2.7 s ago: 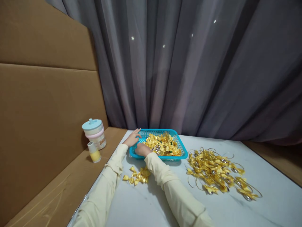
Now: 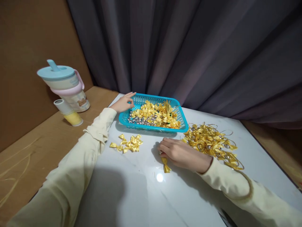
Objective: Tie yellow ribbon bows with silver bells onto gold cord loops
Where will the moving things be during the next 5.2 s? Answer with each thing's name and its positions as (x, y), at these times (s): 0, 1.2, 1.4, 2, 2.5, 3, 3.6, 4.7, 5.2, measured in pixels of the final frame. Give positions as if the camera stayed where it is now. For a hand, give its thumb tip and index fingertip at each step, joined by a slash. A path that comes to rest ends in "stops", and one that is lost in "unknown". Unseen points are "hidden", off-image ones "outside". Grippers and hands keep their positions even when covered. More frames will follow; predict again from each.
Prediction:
handful of silver bells: (161, 153) (179, 160) stops
handful of silver bells: hidden hidden (137, 116) (170, 127) (188, 159) (187, 159) (188, 162) hidden hidden
right hand: (163, 153)/(163, 155) (141, 110)/(141, 110) (136, 112)/(134, 108) (171, 127)/(168, 130) (191, 166)/(189, 162) (193, 161)/(184, 157) (191, 156)/(186, 158) (172, 156)/(163, 140) (167, 155)/(160, 141)

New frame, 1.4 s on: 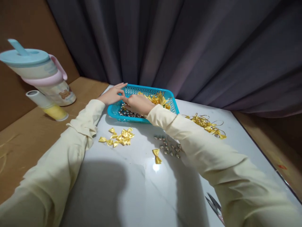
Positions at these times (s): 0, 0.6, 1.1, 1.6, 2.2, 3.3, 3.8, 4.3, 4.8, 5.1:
handful of silver bells: (127, 108) (160, 118) (179, 150) (179, 150) (179, 152) hidden hidden hidden hidden (175, 154)
right hand: (127, 104)/(125, 100) (162, 119)/(159, 121) (182, 156)/(180, 153) (184, 151)/(176, 148) (182, 147)/(178, 149) (164, 147)/(154, 132) (158, 147)/(152, 133) (167, 142)/(158, 130) (162, 137)/(157, 137) (154, 104)/(146, 102)

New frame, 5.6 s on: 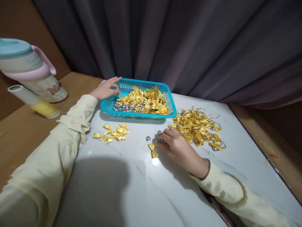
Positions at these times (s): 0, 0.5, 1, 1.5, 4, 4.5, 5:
left hand: (122, 91)/(119, 95) (122, 91)/(120, 95) (122, 90)/(119, 94) (122, 91)/(119, 94) outside outside unknown

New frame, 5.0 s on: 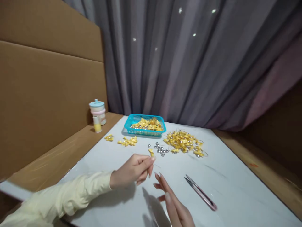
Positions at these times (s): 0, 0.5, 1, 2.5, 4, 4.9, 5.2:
yellow ribbon bow: (151, 152) (151, 152) (151, 151) (166, 165) (169, 171) (167, 167) (165, 165)
needle with gold thread: (156, 166) (162, 185) (167, 202) stops
left hand: (156, 157)/(149, 174) (172, 185)/(168, 196) (156, 150)/(148, 154) (169, 168)/(168, 170) (169, 170)/(166, 177) (166, 165)/(166, 171) (166, 164)/(163, 170)
right hand: (167, 193)/(159, 175) (174, 177)/(165, 173) (210, 179)/(206, 174) (168, 170)/(164, 171) (171, 172)/(170, 177) (178, 165)/(178, 153) (174, 169)/(173, 166)

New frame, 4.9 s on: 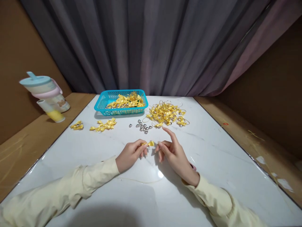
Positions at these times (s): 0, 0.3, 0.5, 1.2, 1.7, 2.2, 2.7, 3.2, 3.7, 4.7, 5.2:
left hand: (147, 145)/(148, 149) (148, 143)/(146, 149) (148, 143)/(147, 148) (149, 145)/(147, 151) (149, 145)/(148, 151) (148, 146)/(147, 151) (148, 146)/(147, 152) (148, 148)/(147, 153) (148, 147)/(144, 155) (145, 150)/(149, 153) (144, 154)/(152, 150)
right hand: (160, 142)/(161, 129) (156, 147)/(156, 144) (153, 148)/(153, 157) (152, 150)/(152, 161) (152, 150)/(154, 162) (151, 151)/(154, 164) (151, 152)/(155, 164) (151, 153)/(154, 165) (150, 153)/(151, 164) (151, 154)/(149, 158) (150, 155)/(148, 162)

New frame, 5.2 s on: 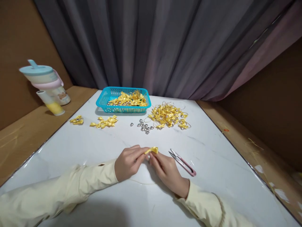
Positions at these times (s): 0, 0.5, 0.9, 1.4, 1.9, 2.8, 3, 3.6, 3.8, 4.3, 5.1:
yellow ribbon bow: (152, 150) (146, 139) (146, 139) (147, 142) (149, 145) (148, 144) (148, 144) (148, 149) (148, 148) (147, 147) (146, 145)
left hand: (145, 155)/(154, 151) (145, 140)/(146, 144) (146, 139)/(147, 142) (146, 141)/(151, 139) (148, 141)/(149, 140) (150, 143)/(149, 150) (150, 143)/(151, 149) (151, 148)/(152, 151) (152, 148)/(151, 153) (151, 145)/(149, 152) (150, 144)/(149, 150)
right hand: (152, 156)/(148, 163) (150, 142)/(154, 136) (149, 137)/(149, 128) (144, 146)/(144, 139) (151, 134)/(152, 127) (149, 139)/(145, 132) (147, 137)/(144, 132) (147, 150)/(141, 137) (148, 148)/(144, 135) (146, 137)/(146, 132) (144, 133)/(150, 144)

